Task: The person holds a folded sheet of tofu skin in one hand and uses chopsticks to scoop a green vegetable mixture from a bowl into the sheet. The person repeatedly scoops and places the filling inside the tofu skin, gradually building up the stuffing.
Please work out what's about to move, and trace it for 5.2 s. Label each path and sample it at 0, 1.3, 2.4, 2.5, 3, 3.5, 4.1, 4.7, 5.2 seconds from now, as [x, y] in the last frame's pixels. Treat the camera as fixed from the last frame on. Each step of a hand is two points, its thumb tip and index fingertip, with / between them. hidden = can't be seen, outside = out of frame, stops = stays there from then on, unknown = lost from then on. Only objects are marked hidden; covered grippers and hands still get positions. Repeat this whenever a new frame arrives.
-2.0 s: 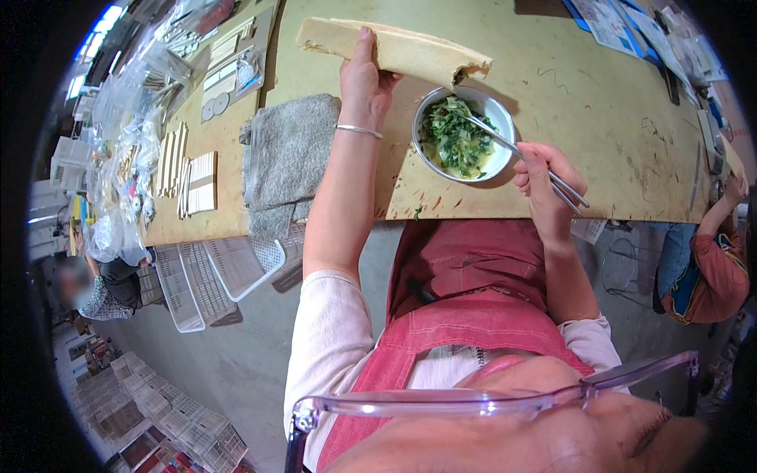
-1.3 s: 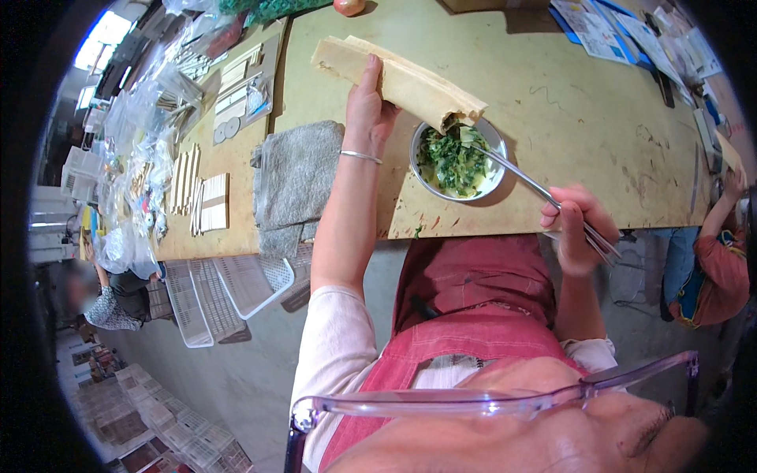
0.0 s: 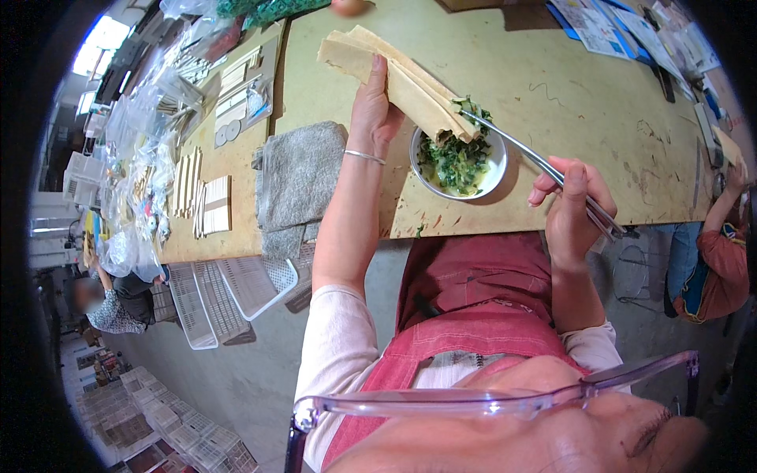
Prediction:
pair of metal chopsticks: [546, 169] [544, 163] [575, 156] [562, 153] [546, 147] [560, 152] [552, 172] [563, 184] [558, 186]
right hand: [573, 166]/[550, 162] [581, 155]/[548, 155] [611, 150]/[583, 153] [588, 135]/[563, 143] [568, 127]/[542, 135] [598, 138]/[570, 148] [578, 172]/[560, 168] [592, 187]/[573, 182] [580, 189]/[567, 182]

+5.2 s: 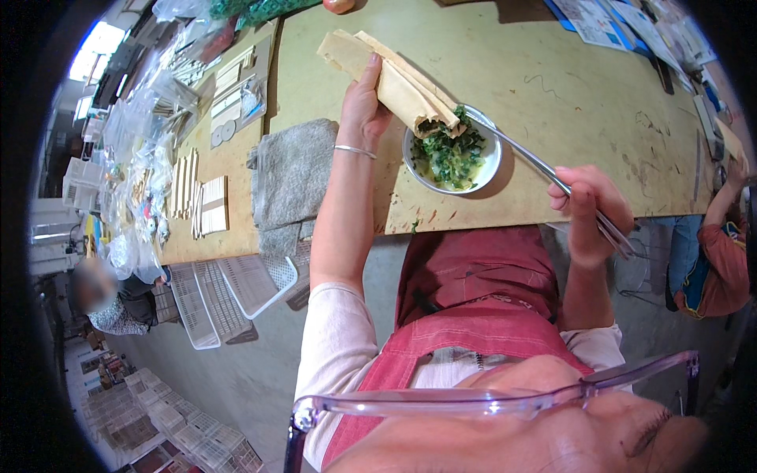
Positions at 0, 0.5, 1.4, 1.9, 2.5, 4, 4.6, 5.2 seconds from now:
folded tofu skin sheet: [393, 80] [399, 83] [419, 96] [454, 125] [452, 119] [391, 77] [392, 72] [391, 69]
pair of metal chopsticks: [554, 179] [561, 124] [518, 98] [561, 157] [544, 138] [520, 107] [513, 120] [523, 143]
left hand: [374, 58]/[389, 57] [385, 58]/[400, 60] [403, 72]/[426, 74] [446, 85]/[468, 86] [443, 89]/[459, 89] [371, 64]/[373, 66] [376, 62]/[378, 63] [376, 60]/[377, 61]
right hand: [576, 181]/[562, 175] [608, 121]/[576, 127] [552, 66]/[534, 83] [613, 100]/[594, 125] [606, 95]/[576, 108] [549, 67]/[534, 94] [525, 99]/[513, 113] [537, 131]/[526, 133]

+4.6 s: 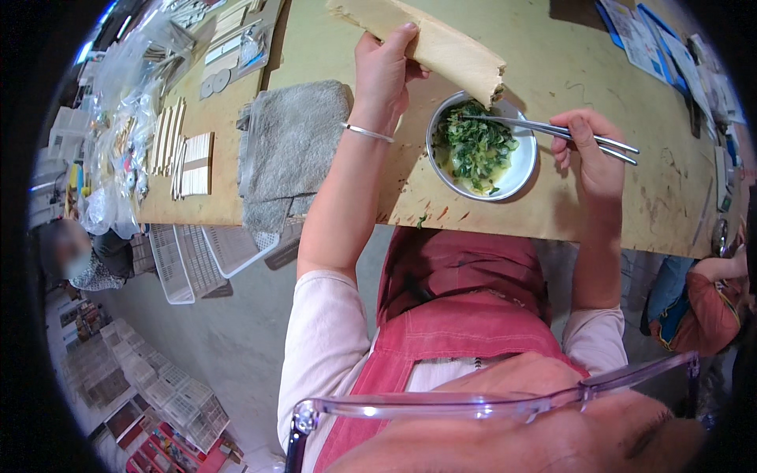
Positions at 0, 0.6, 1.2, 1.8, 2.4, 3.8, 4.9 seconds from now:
pair of metal chopsticks: [554, 131] [561, 162] [537, 185] [547, 195] [536, 201] [534, 194] [538, 177]
right hand: [574, 114]/[554, 122] [581, 154]/[566, 150] [532, 182]/[532, 176] [544, 192]/[547, 184] [524, 204]/[535, 194] [521, 198]/[532, 187] [540, 181]/[541, 175]

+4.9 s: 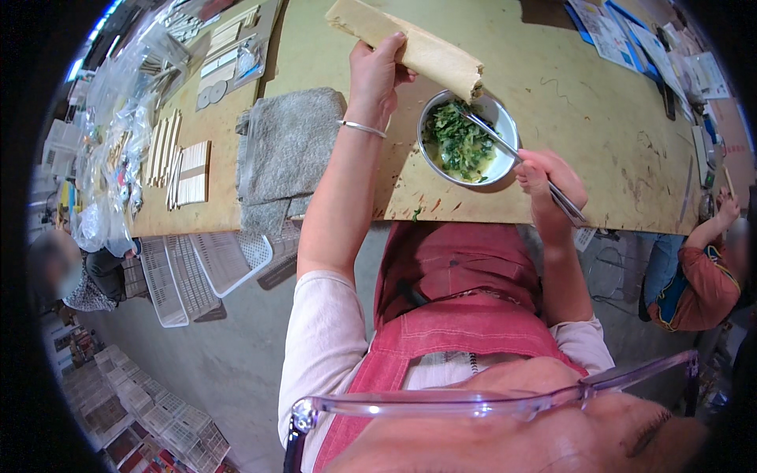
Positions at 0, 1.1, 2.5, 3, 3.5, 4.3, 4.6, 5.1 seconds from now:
folded tofu skin sheet: [409, 44] [404, 44] [405, 48] [413, 46] [392, 45] [406, 50] [398, 58] [396, 52]
pair of metal chopsticks: [523, 161] [529, 173] [566, 148] [575, 127] [545, 145] [579, 169] [554, 165] [550, 164]
left hand: [401, 34]/[400, 39] [395, 33]/[394, 39] [394, 36]/[397, 39] [402, 37]/[404, 39] [377, 35]/[384, 35] [379, 37]/[387, 33] [371, 41]/[379, 38] [374, 42]/[379, 40]
right hand: [525, 164]/[525, 159] [525, 183]/[530, 171] [607, 152]/[576, 148] [615, 132]/[585, 130] [580, 131]/[561, 140] [615, 129]/[584, 165] [610, 127]/[588, 150] [543, 145]/[539, 160]

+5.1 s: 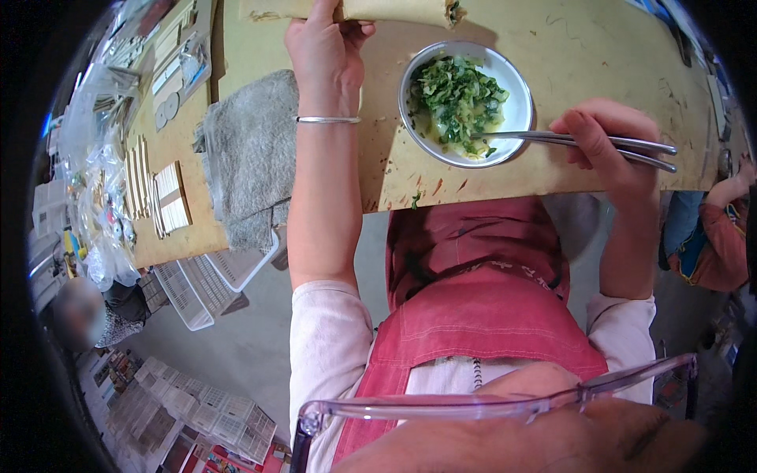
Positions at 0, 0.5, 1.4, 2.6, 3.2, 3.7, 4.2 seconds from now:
pair of metal chopsticks: [577, 142] [567, 135] [575, 140] [561, 145] [563, 109] [543, 113] [554, 145]
left hand: [323, 4]/outside [324, 3]/outside [323, 4]/outside [328, 4]/outside [325, 4]/outside outside [332, 5]/[338, 1]
right hand: [568, 117]/[561, 134] [552, 115]/[547, 125] [562, 121]/[555, 127] [551, 115]/[542, 124] [564, 83]/[546, 87] [543, 94]/[531, 95] [565, 124]/[550, 129]

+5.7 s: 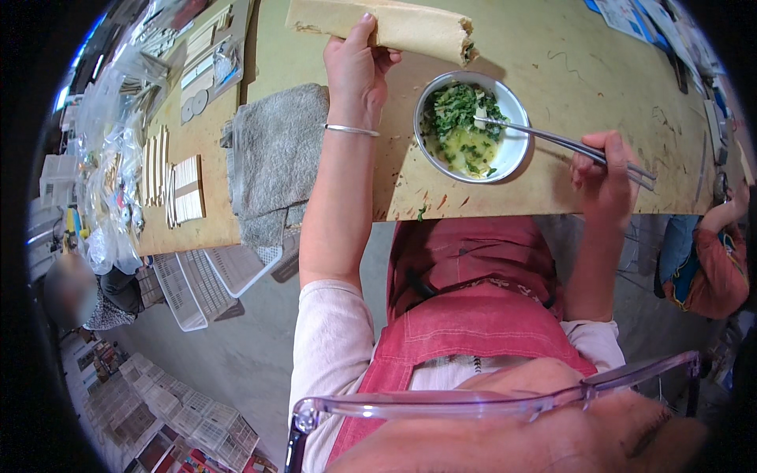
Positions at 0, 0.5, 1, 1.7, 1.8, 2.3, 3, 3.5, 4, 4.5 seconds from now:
pair of metal chopsticks: [568, 144] [612, 277] [519, 165] [513, 171] [528, 173] [538, 156] [539, 154] [563, 196] [553, 164] [561, 155]
right hand: [615, 136]/[586, 140] [665, 202]/[625, 241] [521, 146]/[510, 149] [490, 172]/[501, 159] [508, 172]/[518, 162] [535, 158]/[538, 152] [534, 148]/[538, 144] [563, 182]/[556, 184] [539, 147]/[539, 151] [556, 148]/[558, 147]

